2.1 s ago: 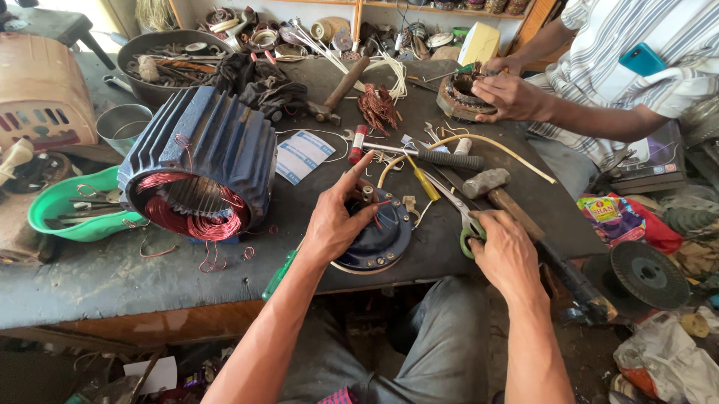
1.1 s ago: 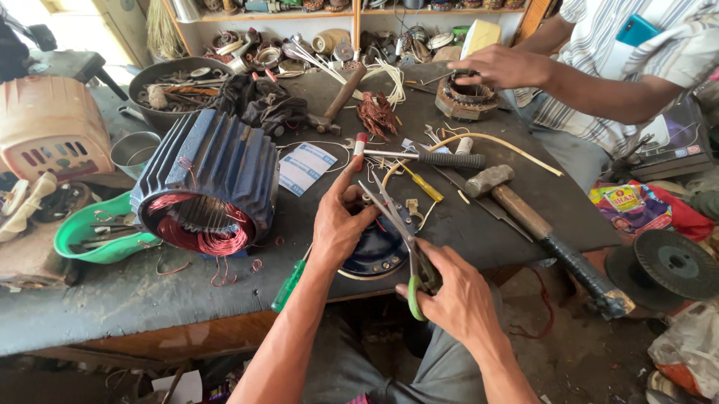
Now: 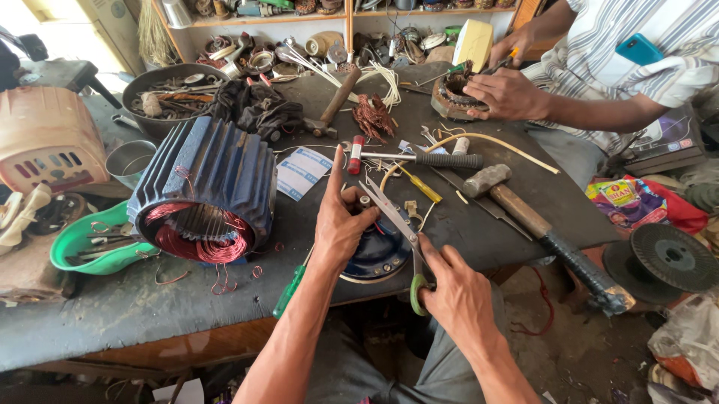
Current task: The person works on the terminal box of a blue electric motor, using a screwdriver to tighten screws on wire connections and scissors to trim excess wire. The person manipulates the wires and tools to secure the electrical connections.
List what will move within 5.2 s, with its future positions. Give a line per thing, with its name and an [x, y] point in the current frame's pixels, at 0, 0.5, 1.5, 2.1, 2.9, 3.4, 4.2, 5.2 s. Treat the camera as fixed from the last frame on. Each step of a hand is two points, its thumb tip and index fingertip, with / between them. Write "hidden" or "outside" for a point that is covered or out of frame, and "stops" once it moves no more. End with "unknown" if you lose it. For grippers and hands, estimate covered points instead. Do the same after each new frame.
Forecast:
green-handled scissors: [413, 240] [432, 237] [455, 207] [455, 207] [455, 207] [455, 207] [455, 207] [457, 222]
left hand: [378, 211]/[337, 148] [376, 210]/[340, 152] [365, 217]/[347, 161] [368, 216]/[341, 159] [371, 214]/[329, 152] [368, 217]/[334, 156] [366, 231]/[348, 160] [368, 233]/[377, 160]
right hand: [423, 286]/[421, 231] [417, 277]/[430, 236] [406, 216]/[403, 192] [378, 223]/[381, 213] [381, 221]/[385, 217] [386, 220]/[385, 213] [436, 228]/[435, 217] [476, 251]/[478, 210]

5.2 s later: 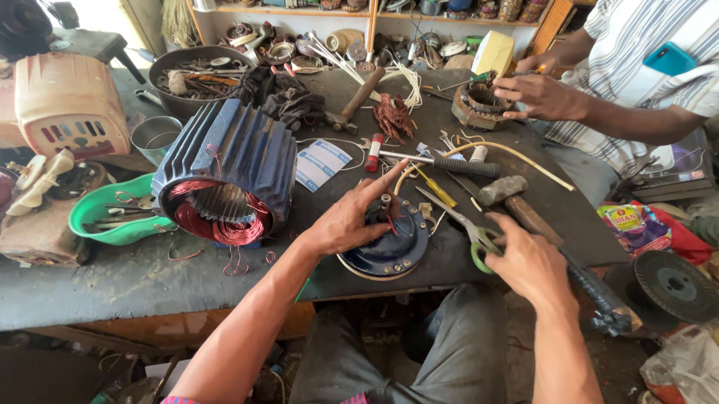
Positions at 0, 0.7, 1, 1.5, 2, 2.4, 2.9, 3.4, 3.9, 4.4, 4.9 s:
green-handled scissors: [472, 228] [426, 261] [423, 256] [426, 251] [424, 256] [422, 258] [421, 252] [426, 248] [469, 237] [466, 260] [454, 264]
red and blue lead wires: [394, 223] hidden hidden hidden hidden hidden hidden hidden hidden [400, 210] [402, 207]
left hand: [385, 230]/[402, 158] [390, 225]/[385, 146] [392, 225]/[391, 149] [399, 221]/[393, 148] [400, 221]/[389, 145] [399, 219]/[387, 144] [395, 215]/[378, 138] [397, 214]/[377, 138] [397, 214]/[380, 143] [395, 227]/[395, 147] [404, 219]/[408, 146]
right hand: [488, 258]/[494, 217] [411, 307]/[436, 256] [410, 299]/[434, 255] [410, 294]/[436, 251] [407, 299]/[433, 251] [403, 297]/[428, 255] [403, 294]/[428, 245] [422, 301]/[435, 243] [440, 281]/[477, 236] [445, 296]/[469, 258] [435, 303]/[453, 264]

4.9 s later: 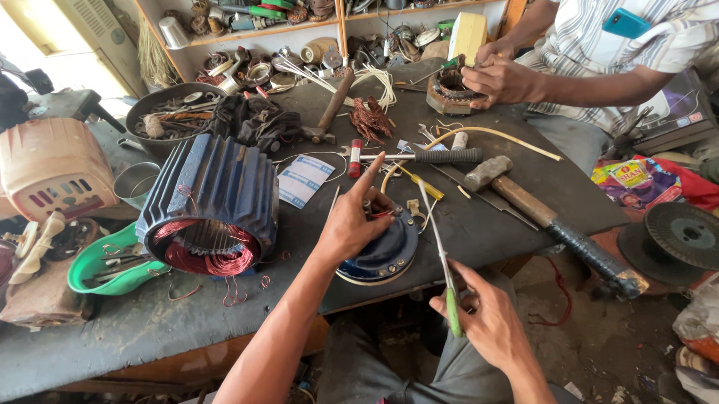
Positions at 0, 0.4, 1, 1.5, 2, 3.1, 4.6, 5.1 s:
green-handled scissors: [444, 260] [427, 257] [419, 244] [427, 236] [450, 240] [422, 259] [428, 260] [423, 246]
red and blue lead wires: [384, 212] hidden hidden hidden [375, 231] hidden hidden hidden
left hand: [389, 223]/[379, 152] [389, 217]/[370, 155] [386, 215]/[358, 153] [388, 214]/[361, 153] [392, 216]/[378, 159] [392, 216]/[385, 160] stops
right hand: [432, 302]/[446, 259] [415, 306]/[436, 257] [409, 292]/[427, 235] [434, 283]/[437, 229] [438, 284]/[453, 243] [417, 308]/[428, 266] [418, 310]/[439, 248] [416, 294]/[430, 235]

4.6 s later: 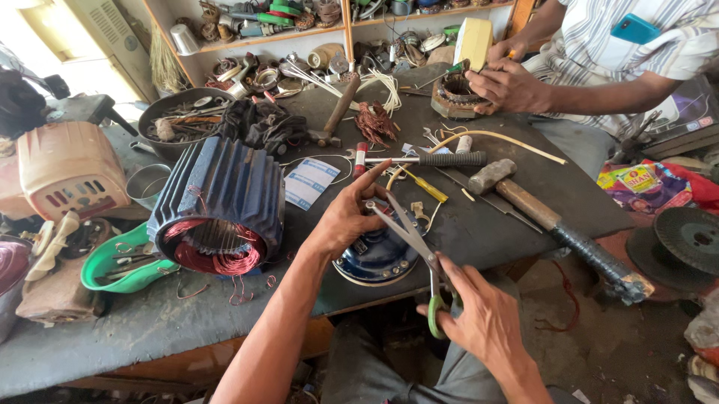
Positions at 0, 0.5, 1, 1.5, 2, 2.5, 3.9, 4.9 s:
green-handled scissors: [431, 260] [426, 247] [424, 242] [431, 238] [464, 202] [448, 212] [427, 206] [440, 186]
left hand: [391, 225]/[389, 160] [388, 226]/[388, 161] [388, 225]/[386, 161] [391, 221]/[386, 161] [387, 224]/[388, 168] [390, 224]/[401, 164] [384, 220]/[408, 168] [385, 225]/[407, 176]
right hand: [421, 310]/[442, 249] [419, 294]/[433, 236] [423, 288]/[432, 234] [435, 281]/[440, 232] [461, 238]/[480, 193] [449, 236]/[448, 202] [453, 207]/[429, 187] [397, 233]/[388, 221]

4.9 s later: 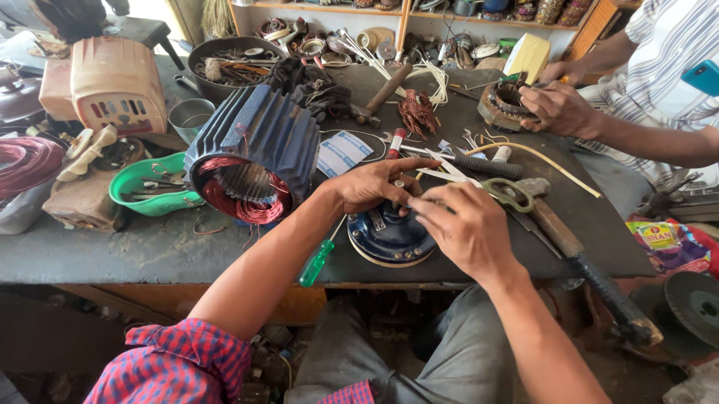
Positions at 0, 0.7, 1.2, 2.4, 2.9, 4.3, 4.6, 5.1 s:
left hand: [410, 207]/[441, 165] [408, 208]/[436, 162] [404, 207]/[428, 152] [402, 210]/[406, 165] [399, 214]/[403, 167] [402, 218]/[389, 160] [406, 219]/[397, 169] [404, 220]/[392, 171]
right hand: [422, 217]/[418, 203] [413, 218]/[411, 211] [416, 212]/[418, 201] [420, 211]/[425, 199] [415, 214]/[413, 204] [418, 214]/[416, 209] [416, 216]/[422, 212] [428, 208]/[427, 220]

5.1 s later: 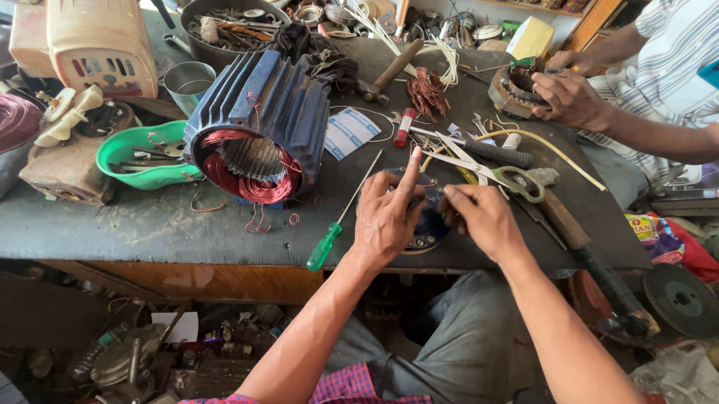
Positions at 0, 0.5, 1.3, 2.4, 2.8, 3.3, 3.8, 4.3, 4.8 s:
left hand: [421, 204]/[417, 152] [423, 204]/[418, 150] [428, 205]/[432, 158] [423, 202]/[430, 158] [425, 205]/[431, 157] [424, 205]/[427, 158] stops
right hand: [445, 193]/[442, 205] [439, 198]/[444, 196] [440, 207]/[443, 203] [446, 202]/[443, 199] [441, 198]/[445, 192] [442, 203]/[444, 198] [455, 203]/[458, 196] [442, 203]/[444, 198] [495, 189]/[499, 179]

